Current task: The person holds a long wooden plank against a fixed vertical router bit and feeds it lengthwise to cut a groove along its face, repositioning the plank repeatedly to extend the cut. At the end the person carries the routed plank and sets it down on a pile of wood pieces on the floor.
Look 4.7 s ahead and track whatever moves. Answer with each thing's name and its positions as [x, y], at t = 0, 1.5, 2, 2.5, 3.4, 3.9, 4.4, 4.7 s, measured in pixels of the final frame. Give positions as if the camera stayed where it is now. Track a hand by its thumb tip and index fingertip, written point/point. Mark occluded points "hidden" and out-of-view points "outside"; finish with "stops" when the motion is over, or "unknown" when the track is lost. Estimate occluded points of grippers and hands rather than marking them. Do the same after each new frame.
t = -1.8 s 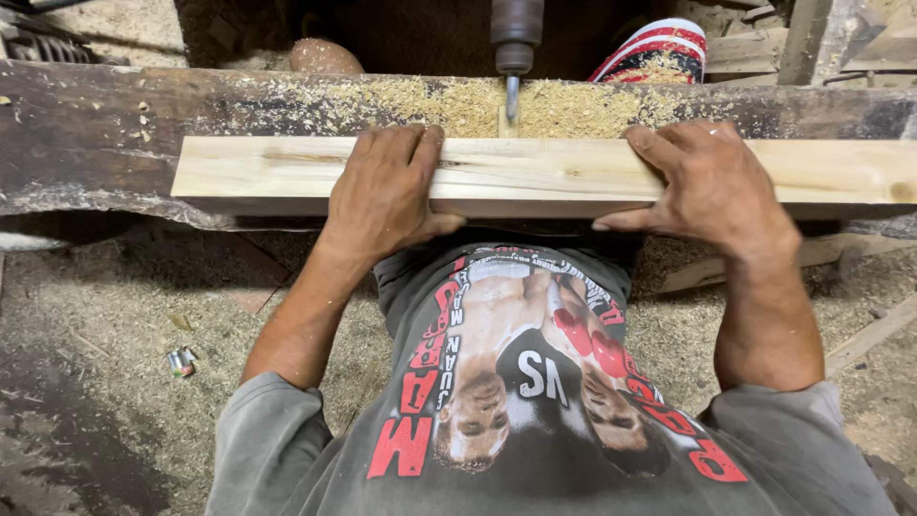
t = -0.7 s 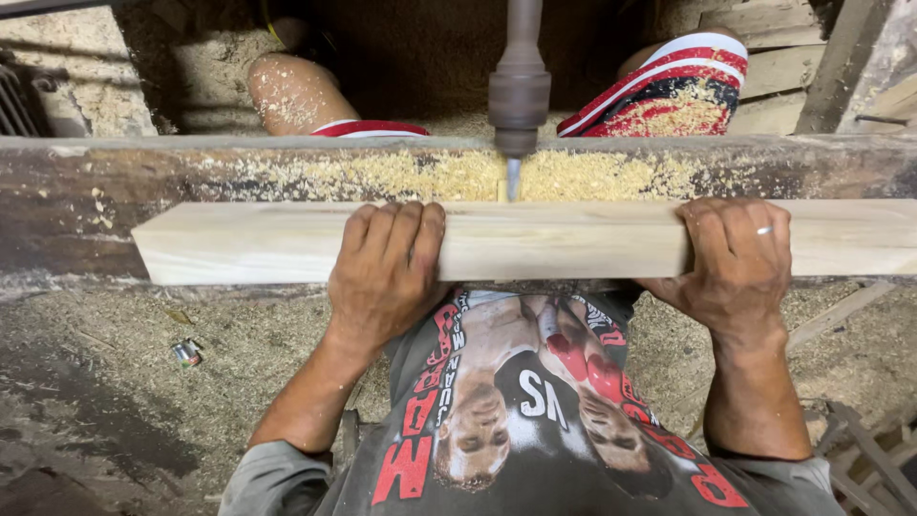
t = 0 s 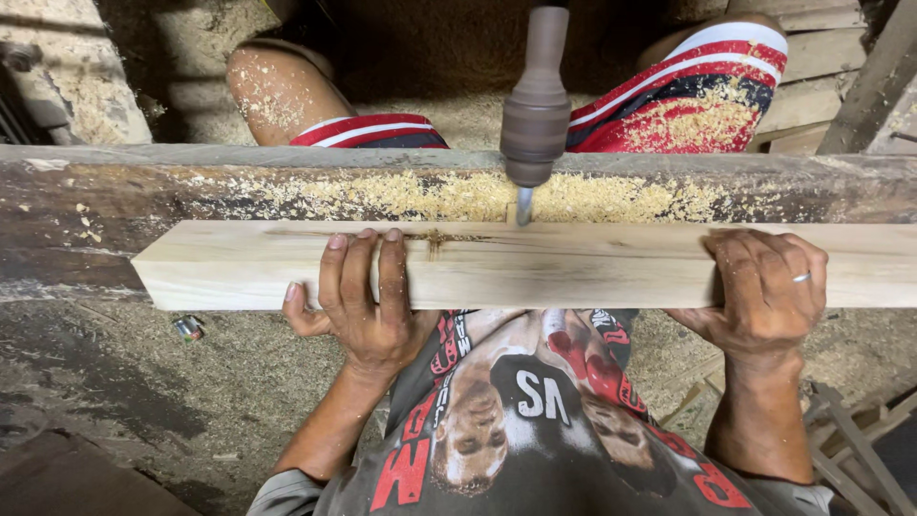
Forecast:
long pale wooden plank: [545, 267] [551, 262] [554, 259] [553, 251] [556, 261] [556, 238] [553, 267] [544, 273]
left hand: [439, 267]/[394, 236] [433, 256]/[434, 231] [432, 256]/[433, 230] [434, 238]/[435, 220] [450, 261]/[433, 228] [430, 239]/[432, 207] [433, 256]/[429, 232] [448, 272]/[432, 233]
right hand: [654, 286]/[717, 242] [609, 253]/[648, 225] [596, 257]/[651, 221] [594, 246]/[653, 212] [585, 257]/[647, 227] [582, 240]/[656, 208] [569, 276]/[638, 237] [583, 267]/[632, 244]

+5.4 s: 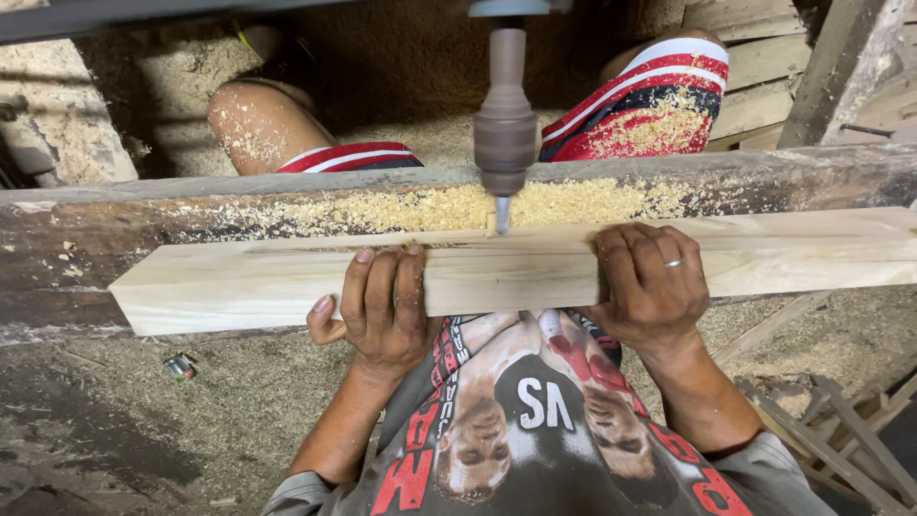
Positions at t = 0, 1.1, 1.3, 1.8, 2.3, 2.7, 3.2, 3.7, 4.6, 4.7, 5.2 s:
long pale wooden plank: [519, 269] [519, 259] [519, 255] [519, 247] [518, 239] [515, 234] [516, 269] [504, 273] [507, 270] [510, 273] [504, 259]
left hand: [421, 268]/[412, 248] [430, 273]/[416, 237] [439, 273]/[415, 235] [447, 262]/[415, 225] [434, 234]/[409, 207] [428, 224]/[414, 184] [429, 270]/[407, 236] [421, 279]/[402, 253] [416, 273]/[404, 256] [420, 285]/[404, 256] [425, 274]/[402, 239]
right hand: [601, 238]/[607, 232] [561, 263]/[612, 213] [558, 249]/[614, 205] [551, 238]/[617, 203] [551, 248]/[622, 203] [537, 253]/[618, 210] [545, 290]/[603, 239] [579, 257]/[594, 235] [583, 247]/[597, 226] [568, 273]/[604, 236] [557, 264]/[603, 219]

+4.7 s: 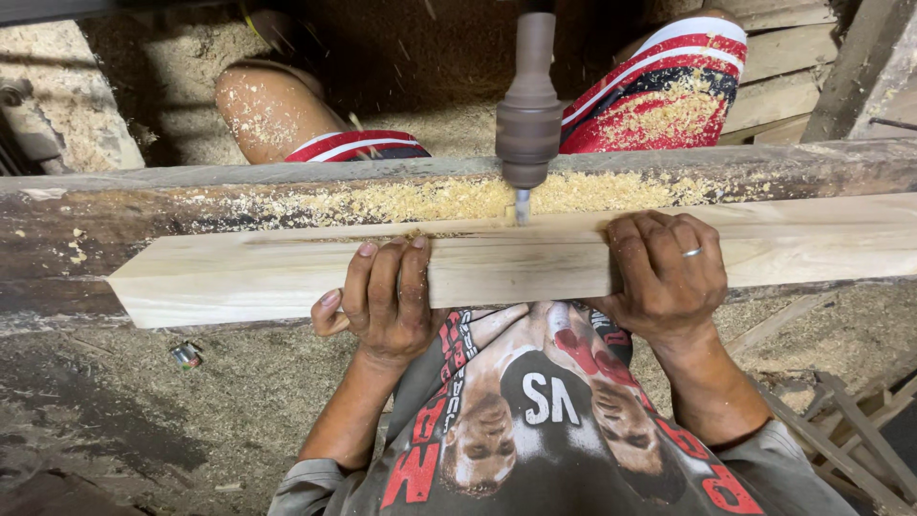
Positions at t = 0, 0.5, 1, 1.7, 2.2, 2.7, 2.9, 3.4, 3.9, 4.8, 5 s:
long pale wooden plank: [524, 261] [519, 247] [516, 219] [512, 262] [508, 263] [501, 254] [501, 250] [505, 229] [499, 270] [500, 259] [496, 257]
left hand: [433, 272]/[417, 243] [439, 261]/[416, 225] [447, 238]/[410, 196] [439, 272]/[407, 244] [434, 269]/[412, 243] [428, 260]/[404, 234] [432, 264]/[402, 226] [436, 245]/[402, 207] [427, 275]/[390, 242] [429, 264]/[408, 234] [422, 258]/[406, 233]
right hand: [583, 261]/[621, 224] [572, 253]/[620, 207] [581, 205]/[631, 180] [581, 238]/[599, 222] [588, 234]/[602, 218] [587, 228]/[601, 209] [571, 240]/[602, 209] [565, 216]/[619, 182] [554, 270]/[585, 238] [564, 253]/[590, 221] [554, 253]/[590, 215]

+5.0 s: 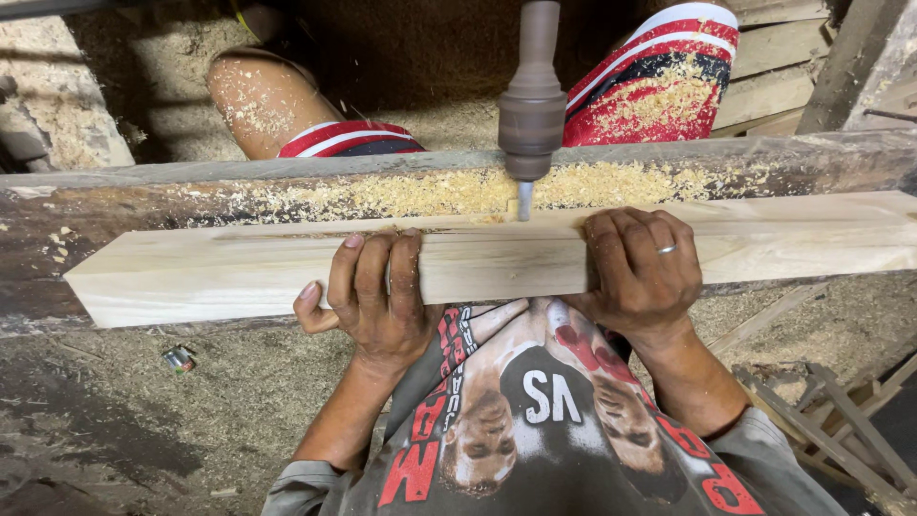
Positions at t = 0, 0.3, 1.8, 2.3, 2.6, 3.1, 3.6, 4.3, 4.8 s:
long pale wooden plank: [502, 258] [502, 254] [504, 269] [498, 262] [519, 265] [511, 261] [510, 258] [494, 221] [493, 280]
left hand: [426, 260]/[410, 234] [418, 262]/[411, 231] [430, 278]/[395, 253] [432, 267]/[404, 241] [440, 266]/[423, 244] [433, 264]/[417, 244] [433, 259]/[414, 234] [430, 227]/[391, 198] [419, 292]/[396, 288]
right hand: [561, 253]/[597, 215] [549, 257]/[600, 213] [587, 252]/[643, 222] [584, 255]/[653, 222] [602, 259]/[666, 226] [604, 254]/[664, 222] [594, 265]/[669, 215] [582, 228]/[667, 192] [588, 286]/[646, 255]

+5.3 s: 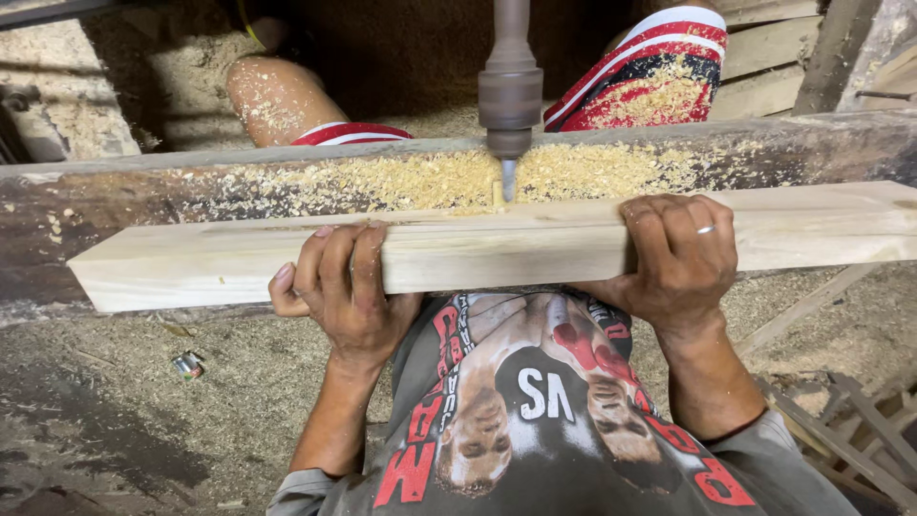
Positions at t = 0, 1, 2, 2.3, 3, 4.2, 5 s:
long pale wooden plank: [487, 249] [503, 242] [477, 209] [470, 260] [469, 242] [463, 232] [468, 248]
left hand: [416, 259]/[380, 229] [431, 248]/[406, 224] [424, 229]/[367, 188] [390, 259]/[368, 241] [410, 243]/[386, 217] [418, 237]/[385, 211] [411, 258]/[380, 232]
right hand: [553, 258]/[627, 214] [583, 238]/[649, 202] [573, 211]/[651, 167] [545, 263]/[609, 221] [540, 249]/[611, 205] [541, 238]/[617, 182] [539, 263]/[609, 211]

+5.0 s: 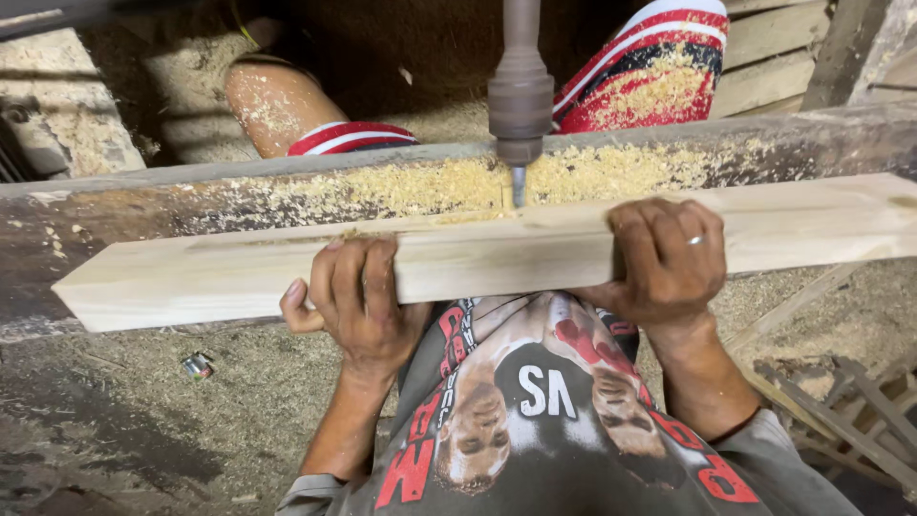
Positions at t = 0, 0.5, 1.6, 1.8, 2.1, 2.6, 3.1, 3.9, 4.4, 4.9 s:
long pale wooden plank: [479, 255] [477, 263] [467, 254] [462, 252] [477, 252] [469, 251] [466, 250] [464, 248] [458, 232] [458, 205]
left hand: [421, 266]/[390, 241] [418, 279]/[389, 256] [419, 269]/[380, 235] [416, 258]/[380, 226] [432, 254]/[401, 226] [430, 258]/[395, 231] [424, 255]/[394, 228] [417, 262]/[383, 227] [422, 237]/[375, 206] [398, 219]/[364, 182]
right hand: [549, 268]/[619, 214] [549, 280]/[616, 221] [539, 267]/[606, 213] [537, 258]/[605, 212] [551, 262]/[620, 215] [551, 263]/[620, 214] [548, 264]/[620, 209] [545, 260]/[620, 189] [541, 237]/[615, 183] [535, 222]/[622, 175]

